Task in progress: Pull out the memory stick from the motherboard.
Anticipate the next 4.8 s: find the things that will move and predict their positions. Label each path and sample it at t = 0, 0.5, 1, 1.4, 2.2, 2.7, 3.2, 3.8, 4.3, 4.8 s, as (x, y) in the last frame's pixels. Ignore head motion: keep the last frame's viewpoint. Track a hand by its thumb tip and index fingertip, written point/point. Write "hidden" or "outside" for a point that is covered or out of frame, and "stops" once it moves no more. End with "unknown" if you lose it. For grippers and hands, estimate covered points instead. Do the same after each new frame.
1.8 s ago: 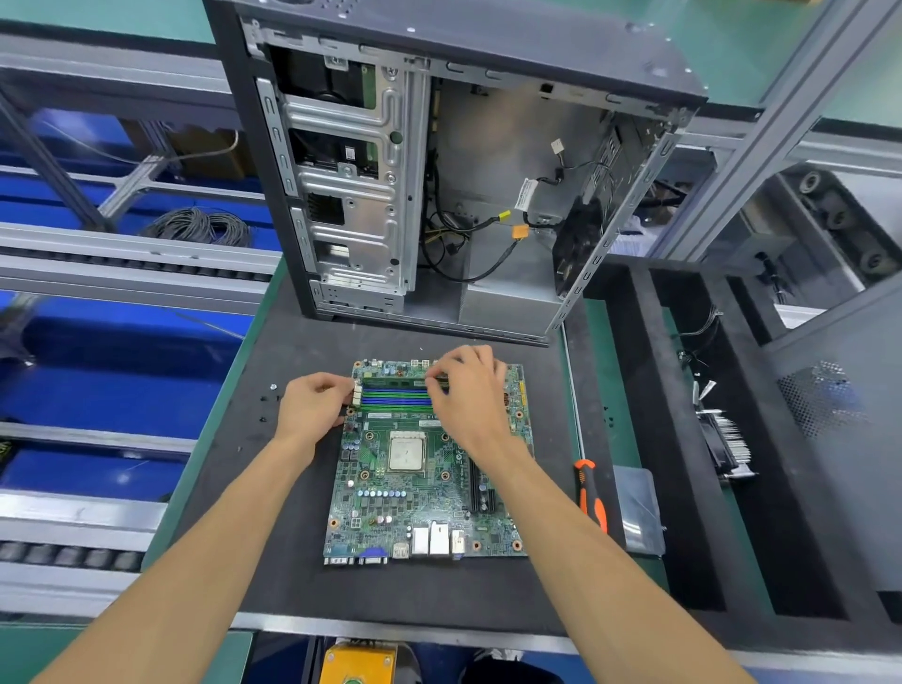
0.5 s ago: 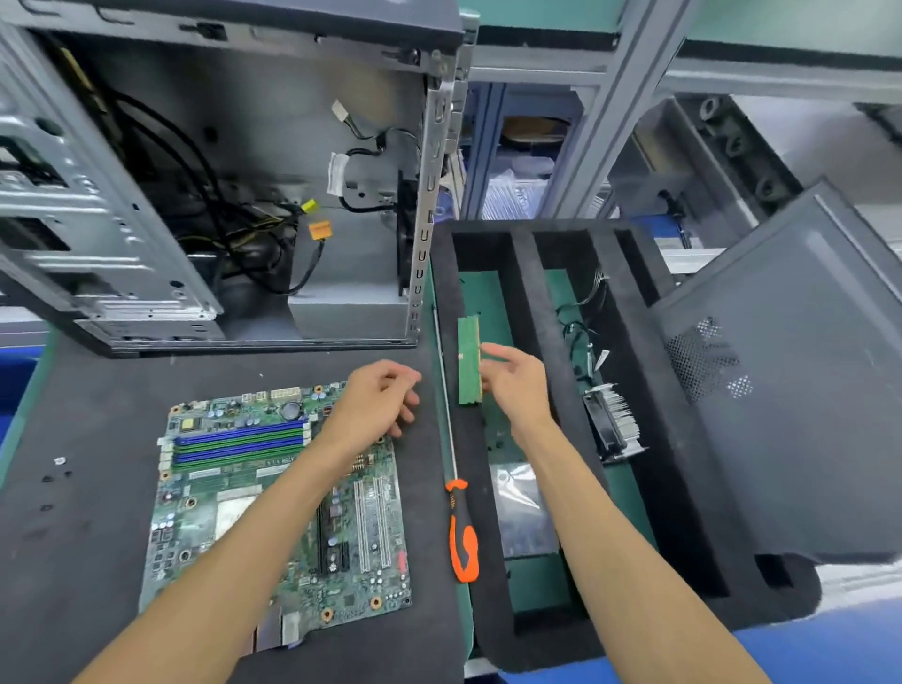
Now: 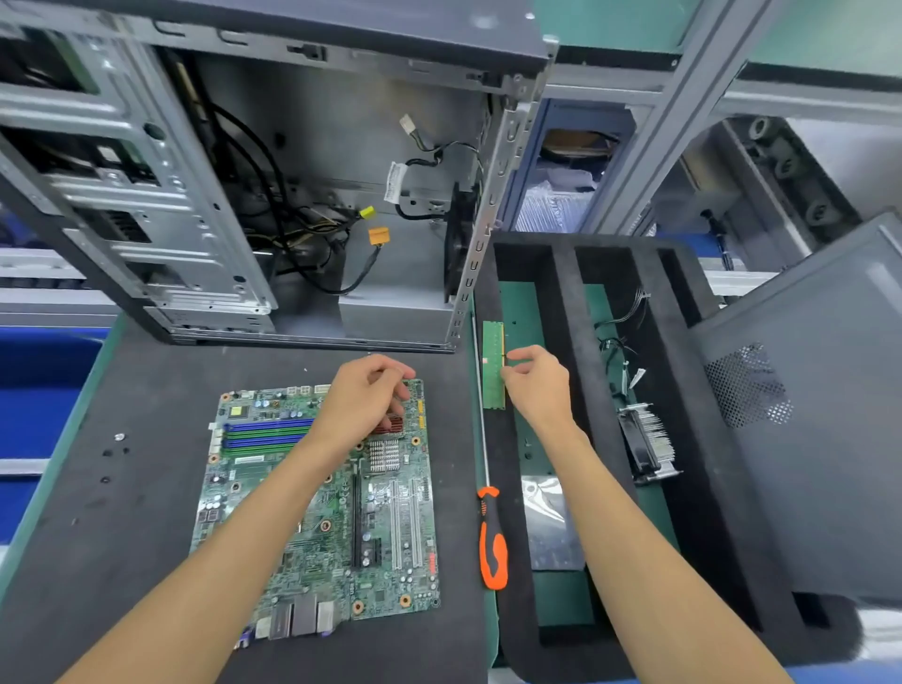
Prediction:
square CPU chip: (278, 502) (278, 502) (278, 502) (277, 506) (278, 502) (283, 438) (446, 442) (507, 435) stops
left hand: (391, 370)/(412, 378) (269, 417)/(281, 418) (279, 537)/(275, 492) (270, 537)/(275, 490) (276, 524)/(275, 485) (280, 448)/(276, 395) (455, 461)/(463, 426) (455, 444)/(460, 430) (336, 409)/(357, 405) (222, 498)/(246, 483)
right hand: (510, 370)/(510, 357) (368, 398)/(365, 377) (285, 527)/(318, 431) (283, 495)/(305, 446) (290, 473)/(306, 442) (330, 431)/(316, 452) (470, 434)/(463, 436) (527, 440)/(520, 448) (507, 395)/(504, 388) (280, 482)/(291, 485)

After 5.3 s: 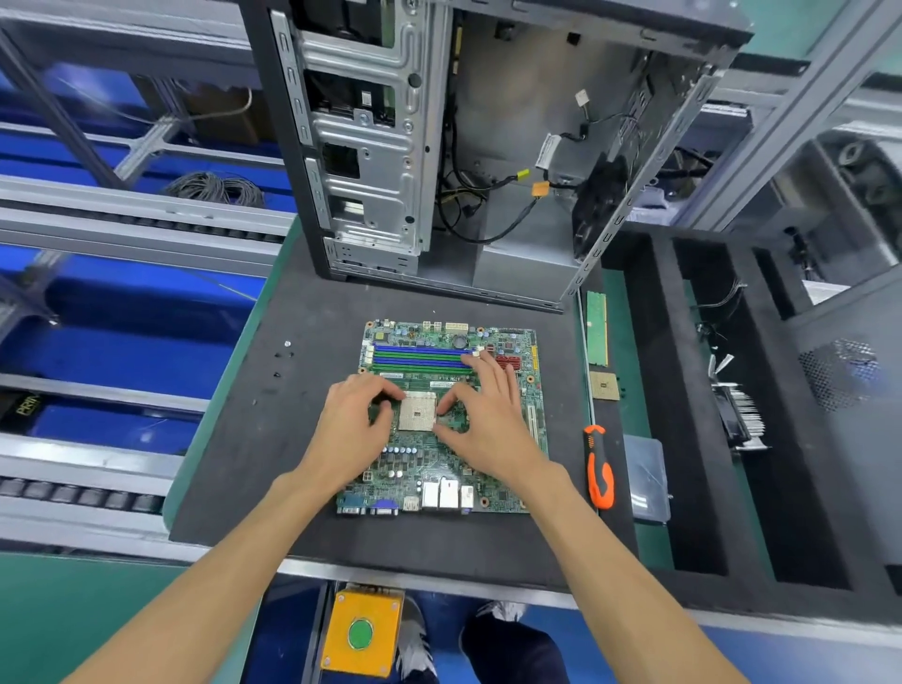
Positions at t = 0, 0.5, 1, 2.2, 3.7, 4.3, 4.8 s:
green motherboard: (444, 416) (445, 418) (462, 412) (728, 294) (685, 286) stops
open computer case: (472, 141) (472, 141) (472, 141) (472, 141) (453, 112) (463, 111) (469, 113)
left hand: (386, 403)/(406, 398) (389, 405)/(345, 386) (409, 410)/(363, 373) (608, 333)/(607, 326) (364, 219)/(288, 185) (356, 196)/(309, 158) (353, 207)/(309, 159)
right hand: (434, 422)/(442, 414) (496, 401)/(546, 389) (515, 383)/(570, 375) (826, 231)/(808, 230) (619, 214)/(614, 208) (624, 189)/(603, 219) (625, 194)/(604, 222)

